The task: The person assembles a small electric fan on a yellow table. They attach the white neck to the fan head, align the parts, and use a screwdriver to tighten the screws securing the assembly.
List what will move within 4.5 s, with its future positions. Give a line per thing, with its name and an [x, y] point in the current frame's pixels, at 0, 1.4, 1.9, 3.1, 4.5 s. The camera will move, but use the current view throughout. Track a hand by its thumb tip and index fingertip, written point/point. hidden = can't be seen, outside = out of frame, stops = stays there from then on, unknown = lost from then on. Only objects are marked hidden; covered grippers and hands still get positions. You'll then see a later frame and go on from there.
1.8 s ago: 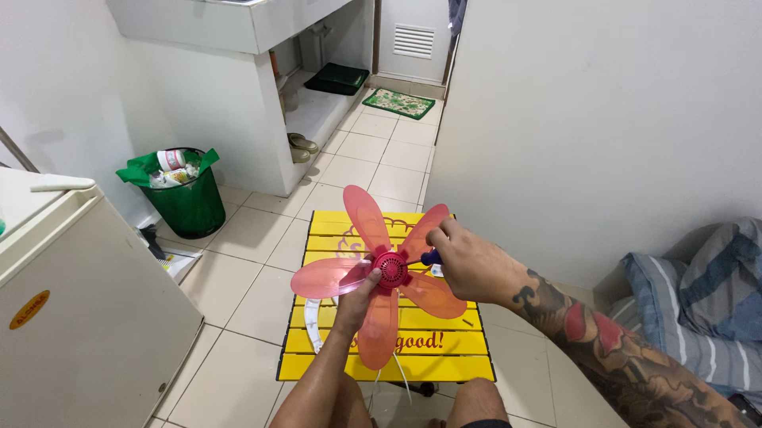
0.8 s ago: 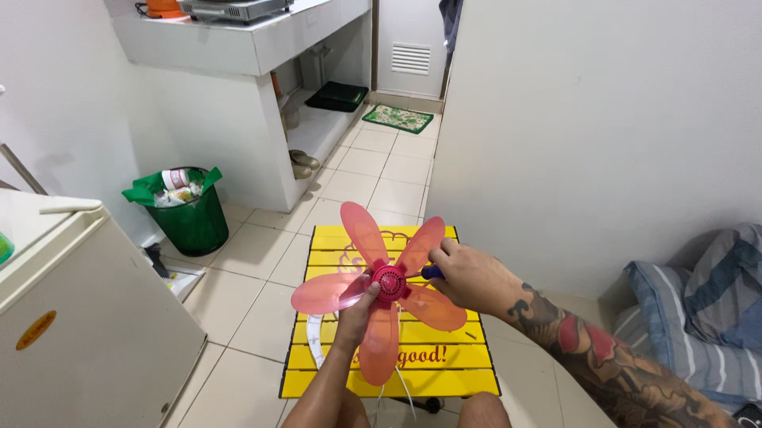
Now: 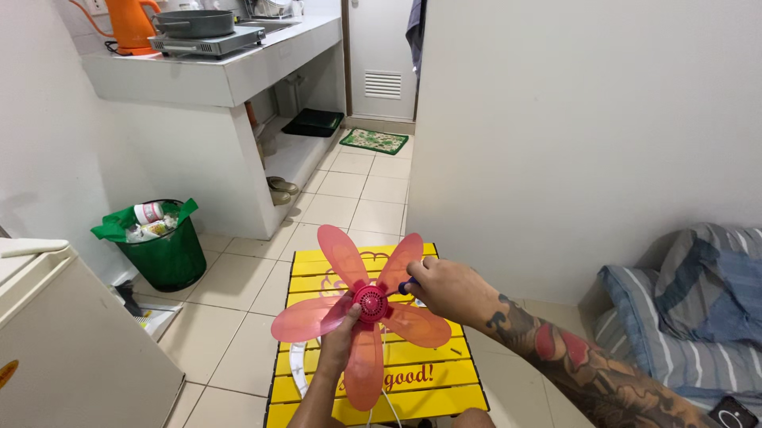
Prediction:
right hand: [409, 290]/[422, 279] [414, 285]/[426, 273] [408, 292]/[415, 270] [409, 290]/[416, 278] [413, 295]/[407, 278]

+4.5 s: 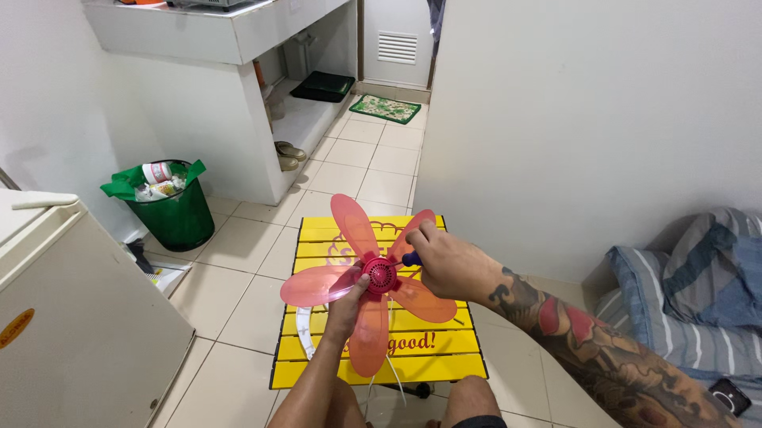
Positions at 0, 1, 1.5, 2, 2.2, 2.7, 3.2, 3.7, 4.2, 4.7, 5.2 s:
pink five-blade fan head with cord: [379, 275] [377, 276] [378, 276] [377, 277] [377, 277] [378, 278] [379, 277] [379, 276] [370, 249] [373, 239] [363, 240]
blue-handled screwdriver: [410, 259] [412, 260] [413, 258] [413, 257] [412, 259] [412, 261] [409, 258] [414, 261] [432, 233] [434, 229] [429, 221]
left hand: [366, 276]/[366, 262] [364, 276]/[366, 262] [365, 277]/[368, 262] [365, 277]/[367, 263] [365, 277]/[367, 264] [365, 278]/[368, 263] [366, 277]/[368, 263] [366, 276]/[368, 264] [351, 249]/[358, 236] [346, 257]/[365, 232] [357, 251]/[363, 241]
right hand: [423, 263]/[417, 246] [419, 270]/[420, 245] [414, 264]/[424, 248] [415, 265]/[421, 246] [425, 273]/[421, 247] [422, 271]/[426, 255] [420, 265]/[422, 253] [427, 269]/[428, 253] [434, 250]/[443, 234] [432, 246]/[438, 237] [425, 252]/[430, 246]

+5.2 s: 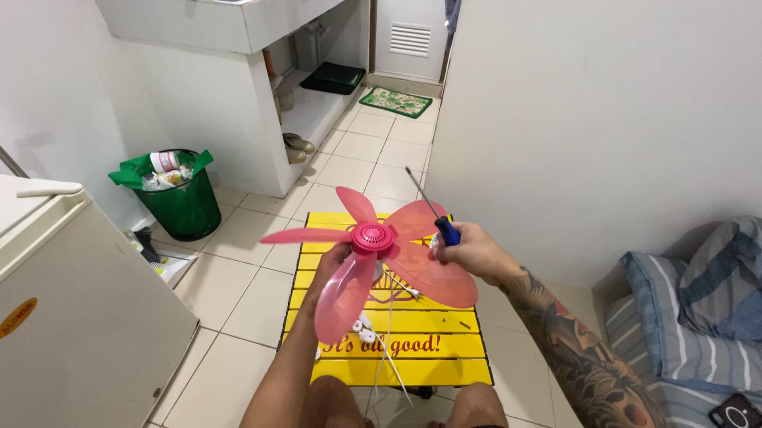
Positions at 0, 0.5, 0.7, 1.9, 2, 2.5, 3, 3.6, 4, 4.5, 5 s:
pink five-blade fan head with cord: [371, 239] [363, 242] [356, 239] [352, 226] [354, 224] [340, 225] [321, 223] [322, 222] [331, 217] [345, 222] [368, 234]
blue-handled screwdriver: [442, 222] [450, 211] [453, 216] [405, 303] stops
white curved plastic neck half: [361, 327] [361, 327] [361, 327] [361, 327] [361, 327] [361, 327] [327, 296] [349, 288] [378, 272] [433, 283] [406, 293]
left hand: [365, 250]/[371, 240] [361, 252]/[364, 237] [345, 257]/[356, 227] [339, 229]/[342, 220] [339, 228]/[343, 221] [325, 230]/[328, 223] [304, 230]/[306, 223] [306, 228]/[310, 217] [313, 224]/[314, 214] [328, 230]/[331, 218] [350, 242]/[355, 229]
right hand: [436, 254]/[441, 247] [442, 224]/[435, 234] [448, 221]/[440, 234] [404, 328]/[420, 322] [404, 328]/[421, 318] [378, 315]/[383, 302] [346, 326]/[351, 311] [362, 298]/[359, 308] [401, 278]/[398, 285] [448, 248]/[442, 260] [398, 289]/[398, 268]

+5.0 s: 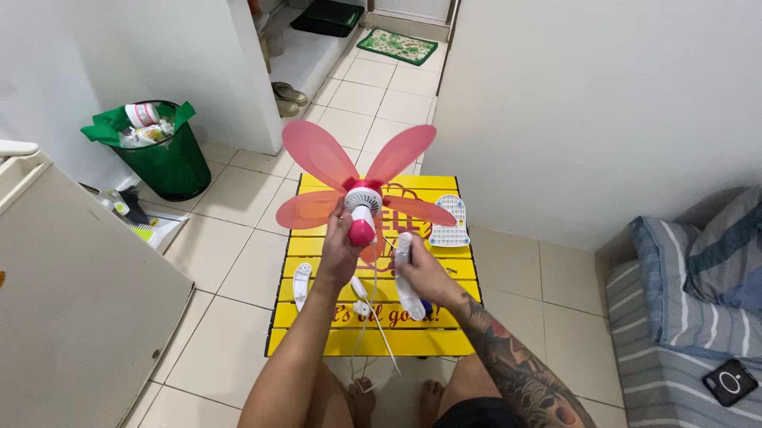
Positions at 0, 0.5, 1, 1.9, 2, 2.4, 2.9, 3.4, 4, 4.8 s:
pink five-blade fan head with cord: [363, 203] [365, 219] [361, 228] [347, 226] [347, 226] [341, 225] [348, 225] stops
white curved plastic neck half: [406, 277] [392, 280] [390, 279] [404, 240] [405, 235] [394, 248] [383, 272] [379, 259] [385, 272] [381, 266]
left hand: [343, 212]/[349, 197] [348, 211]/[353, 212] [350, 213]/[352, 210] [332, 211]/[346, 216] [330, 211]/[346, 216] [326, 212]/[340, 216] [330, 212]/[346, 216] [338, 213]/[352, 218] [346, 214]/[360, 220] [339, 211]/[354, 216]
right hand: [396, 262]/[396, 240] [377, 265]/[379, 242] [373, 268]/[372, 245] [416, 241]/[424, 232] [420, 243]/[429, 236] [409, 261]/[407, 243] [385, 289]/[384, 258] [377, 265]/[377, 255] [376, 261]/[369, 256] [361, 241]/[358, 248]

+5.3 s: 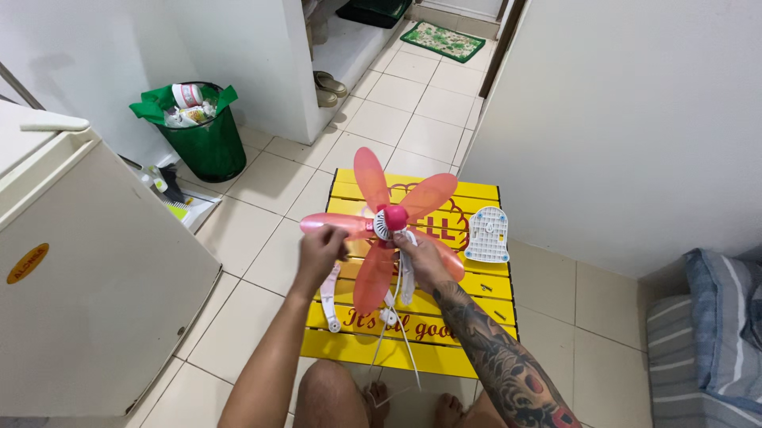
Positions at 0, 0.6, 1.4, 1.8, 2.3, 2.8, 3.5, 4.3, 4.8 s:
pink five-blade fan head with cord: [389, 222] [396, 218] [402, 226] [405, 226] [401, 236] [402, 245] stops
white curved plastic neck half: [407, 271] [411, 266] [419, 274] [422, 274] [420, 280] [418, 289] [417, 287] [440, 241] [425, 271]
white curved plastic neck half: [327, 298] [330, 293] [391, 268] [406, 265] [402, 274] [402, 283] [398, 282] [381, 305] [387, 305]
left hand: [343, 230]/[348, 237] [336, 283]/[319, 285] [387, 232]/[377, 235] [400, 237]/[399, 240] [401, 254]/[402, 255] [406, 273]/[405, 261] [403, 276]/[405, 259] [382, 255]/[383, 264] [388, 264]/[391, 268]
right hand: [398, 237]/[389, 245] [405, 229]/[397, 232] [411, 238]/[400, 241] [413, 239]/[402, 240] [410, 246]/[399, 249] [409, 248]/[397, 258] [417, 248]/[403, 257] [454, 256]/[454, 250] [420, 299]/[416, 284]

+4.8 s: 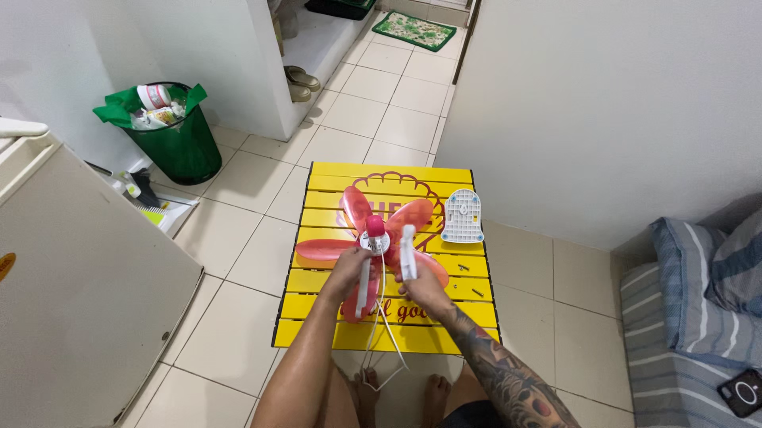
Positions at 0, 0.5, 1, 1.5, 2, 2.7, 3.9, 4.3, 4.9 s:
white curved plastic neck half: [407, 254] [393, 270] stops
white curved plastic neck half: [363, 283] [380, 270] [376, 268] [377, 249] [373, 258] [376, 267] stops
left hand: [371, 251]/[374, 254] [384, 248]/[387, 248] [377, 240]/[377, 241] [349, 233]/[367, 241] [380, 266]/[383, 259] [377, 256]/[378, 255] [385, 265]/[386, 265] stops
right hand: [404, 282]/[400, 268] [394, 268]/[389, 276] [392, 268]/[386, 275] [393, 266]/[386, 273] [392, 263]/[385, 268] stops

